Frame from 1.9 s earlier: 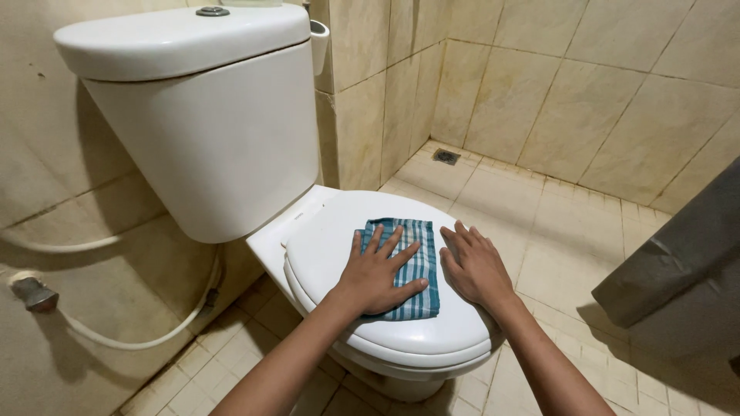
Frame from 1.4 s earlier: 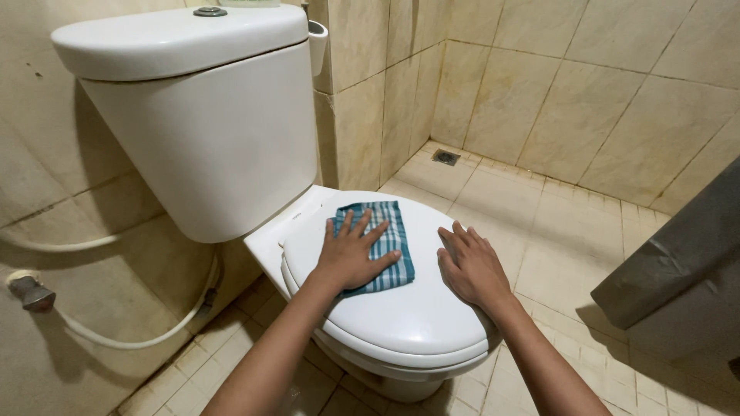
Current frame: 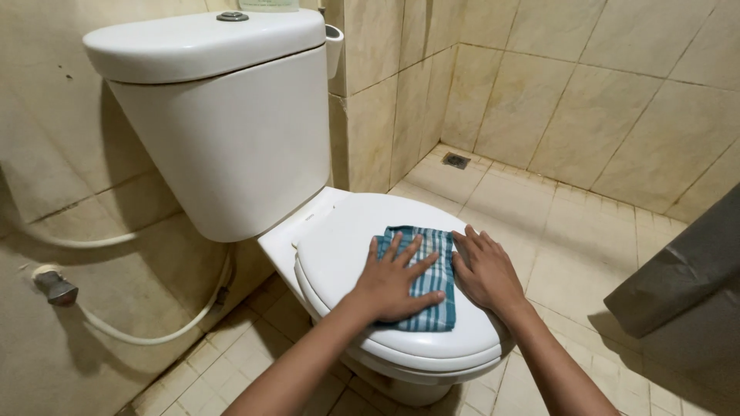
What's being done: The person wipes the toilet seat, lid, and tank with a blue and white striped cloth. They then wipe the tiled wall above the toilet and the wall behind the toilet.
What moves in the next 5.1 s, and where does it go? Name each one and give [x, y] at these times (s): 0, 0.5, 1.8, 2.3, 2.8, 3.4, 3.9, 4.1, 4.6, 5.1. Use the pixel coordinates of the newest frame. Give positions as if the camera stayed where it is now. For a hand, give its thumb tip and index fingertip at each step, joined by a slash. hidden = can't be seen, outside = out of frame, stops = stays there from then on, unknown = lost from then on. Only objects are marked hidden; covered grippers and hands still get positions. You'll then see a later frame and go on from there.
blue and white striped cloth: [414, 278] [398, 275] [390, 267] [386, 267] [380, 265] [391, 275] [381, 258] [435, 277] [424, 273] [466, 262]
left hand: [439, 293]/[433, 249] [421, 288]/[409, 243] [418, 287]/[412, 245] [411, 284]/[402, 240] [404, 277]/[393, 235] [416, 290]/[404, 245] [412, 268]/[393, 232] [461, 296]/[446, 251] [388, 261]/[379, 227] [374, 251]/[366, 223]
right hand: [455, 255]/[457, 232] [453, 255]/[454, 230] [447, 259]/[452, 231] [447, 259]/[452, 231] [447, 260]/[452, 231] [447, 259]/[452, 231] [454, 255]/[459, 230] [468, 242]/[473, 218] [422, 264]/[428, 233] [445, 263]/[449, 232]

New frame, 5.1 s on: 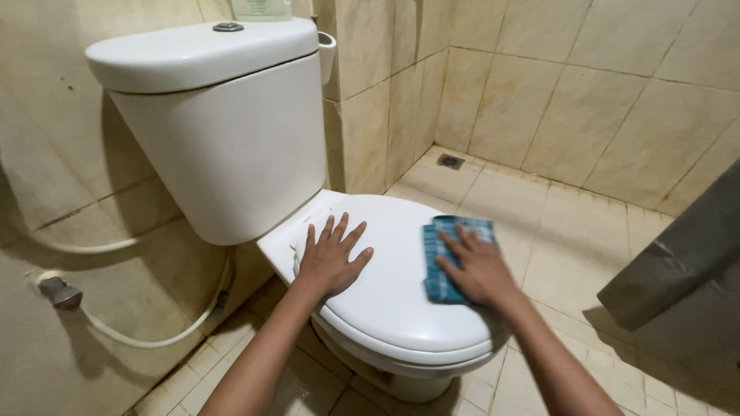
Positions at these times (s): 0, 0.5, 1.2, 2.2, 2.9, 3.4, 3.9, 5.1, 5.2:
blue and white striped cloth: [460, 260] [427, 287] [421, 293] [395, 259] [365, 228] [291, 169] [260, 147] [271, 156] [266, 161]
left hand: [370, 251]/[362, 224] [369, 249]/[362, 222] [369, 249]/[361, 222] [351, 204]/[342, 162] [257, 121]/[236, 69] [220, 128]/[192, 89] [216, 147]/[204, 108] [233, 154]/[234, 125] [235, 155]/[237, 126]
right hand: [440, 261]/[442, 231] [403, 298]/[407, 255] [382, 328]/[395, 262] [361, 266]/[384, 230] [341, 227]/[360, 205] [311, 134]/[297, 129] [249, 140]/[264, 100] [260, 145]/[286, 117] [254, 152]/[278, 121]

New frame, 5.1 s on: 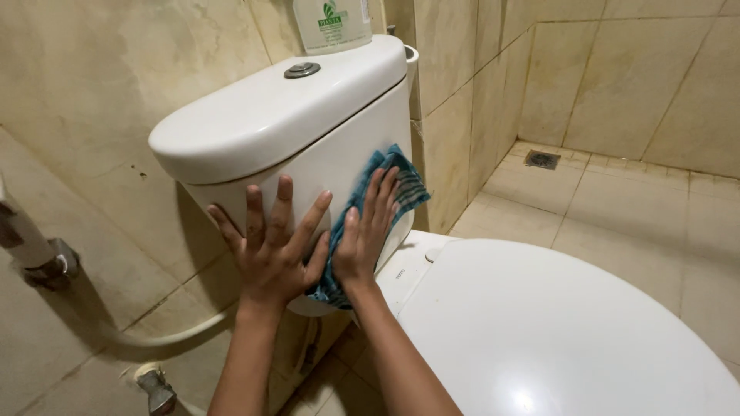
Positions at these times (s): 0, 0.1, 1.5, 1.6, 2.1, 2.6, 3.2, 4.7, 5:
blue and white striped cloth: [368, 223] [364, 231] [351, 252] [360, 261] [364, 244] [370, 237] [378, 223] [368, 238] [377, 243]
left hand: [325, 227]/[325, 195] [327, 228]/[328, 196] [316, 224]/[317, 190] [314, 225]/[316, 190] [305, 228]/[302, 193] [325, 176]/[336, 117] [322, 185]/[334, 129] [324, 197]/[336, 145] [323, 197]/[340, 144]
right hand: [354, 211]/[381, 172] [349, 222]/[374, 179] [339, 245]/[363, 205] [351, 248]/[374, 212] [353, 235]/[378, 195] [355, 224]/[379, 185] [365, 205]/[392, 167] [355, 222]/[380, 184] [369, 221]/[394, 190]

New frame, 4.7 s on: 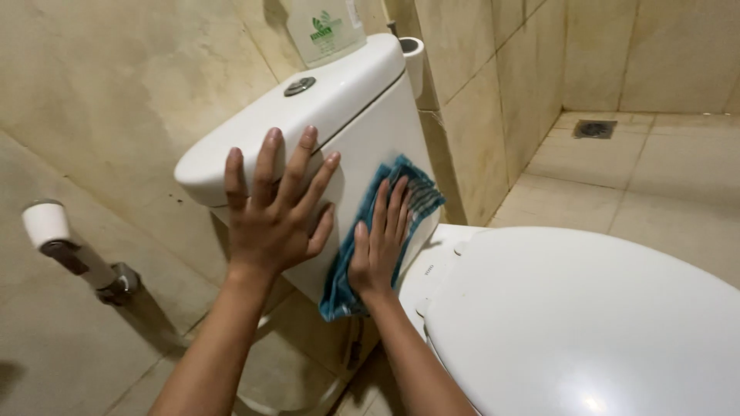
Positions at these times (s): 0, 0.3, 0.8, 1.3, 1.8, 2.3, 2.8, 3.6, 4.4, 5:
blue and white striped cloth: [380, 236] [393, 240] [393, 246] [385, 243] [389, 248] [387, 255] [390, 249] [373, 240] stops
right hand: [366, 222]/[387, 182] [382, 219]/[406, 185] [382, 224]/[414, 196] [365, 229]/[398, 195] [373, 230]/[403, 199] [375, 238]/[401, 205] [373, 236]/[399, 200] [343, 232]/[377, 190] [370, 222]/[397, 189] [362, 220]/[395, 188]

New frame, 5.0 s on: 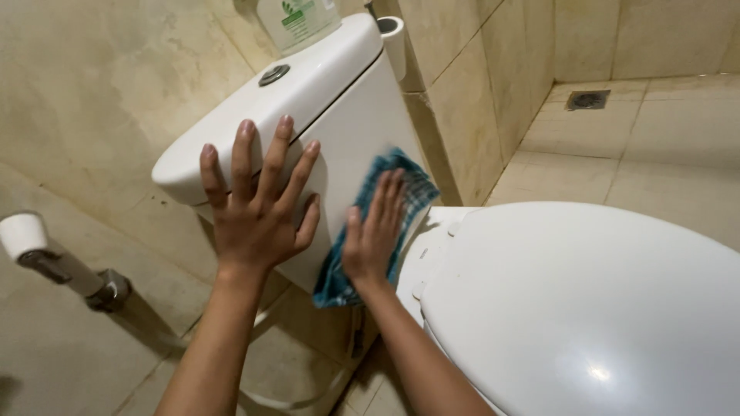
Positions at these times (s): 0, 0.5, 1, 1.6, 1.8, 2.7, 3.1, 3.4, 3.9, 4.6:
blue and white striped cloth: [373, 228] [371, 234] [384, 220] [375, 222] [374, 247] [372, 220] [376, 221] [378, 232] [383, 249] [390, 243]
left hand: [312, 197]/[313, 141] [313, 197]/[313, 143] [320, 196]/[318, 142] [321, 194]/[318, 141] [321, 194]/[318, 142] [320, 194]/[315, 143] [320, 202]/[317, 152] [339, 223]/[330, 179] [343, 230]/[337, 189] [347, 233]/[342, 193]
right hand: [356, 211]/[387, 175] [352, 221]/[383, 185] [363, 200]/[391, 166] [356, 206]/[392, 171] [342, 239]/[371, 196] [347, 210]/[380, 170] [344, 218]/[372, 174] [352, 222]/[382, 180] [359, 235]/[387, 195] [374, 223]/[401, 191]

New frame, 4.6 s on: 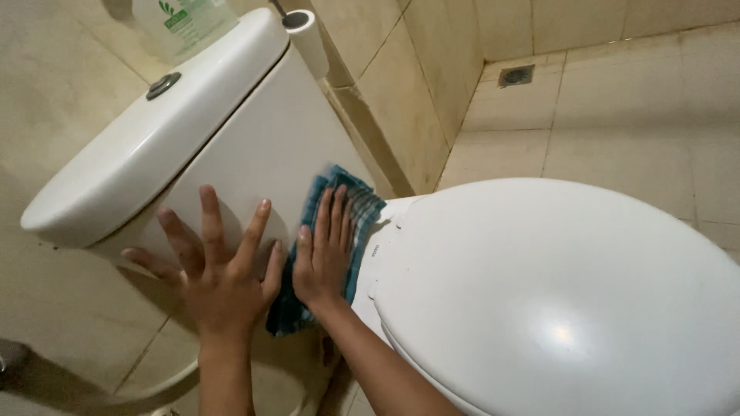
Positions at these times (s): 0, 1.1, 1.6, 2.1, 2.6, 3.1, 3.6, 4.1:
blue and white striped cloth: [326, 248] [310, 240] [304, 239] [294, 219] [296, 213] [303, 214] [308, 209] [308, 220]
left hand: [276, 246]/[263, 205] [261, 319]/[233, 267] [281, 379]/[256, 330] [297, 383]/[271, 332] [271, 375]/[242, 328] [280, 372]/[254, 325] [282, 375]/[256, 325] [290, 373]/[264, 323]
right hand: [305, 231]/[330, 193] [276, 235]/[298, 188] [272, 241]/[292, 193] [265, 208]/[285, 161] [274, 197]/[296, 152] [275, 202]/[299, 156] [281, 197]/[306, 154] [281, 211]/[306, 166]

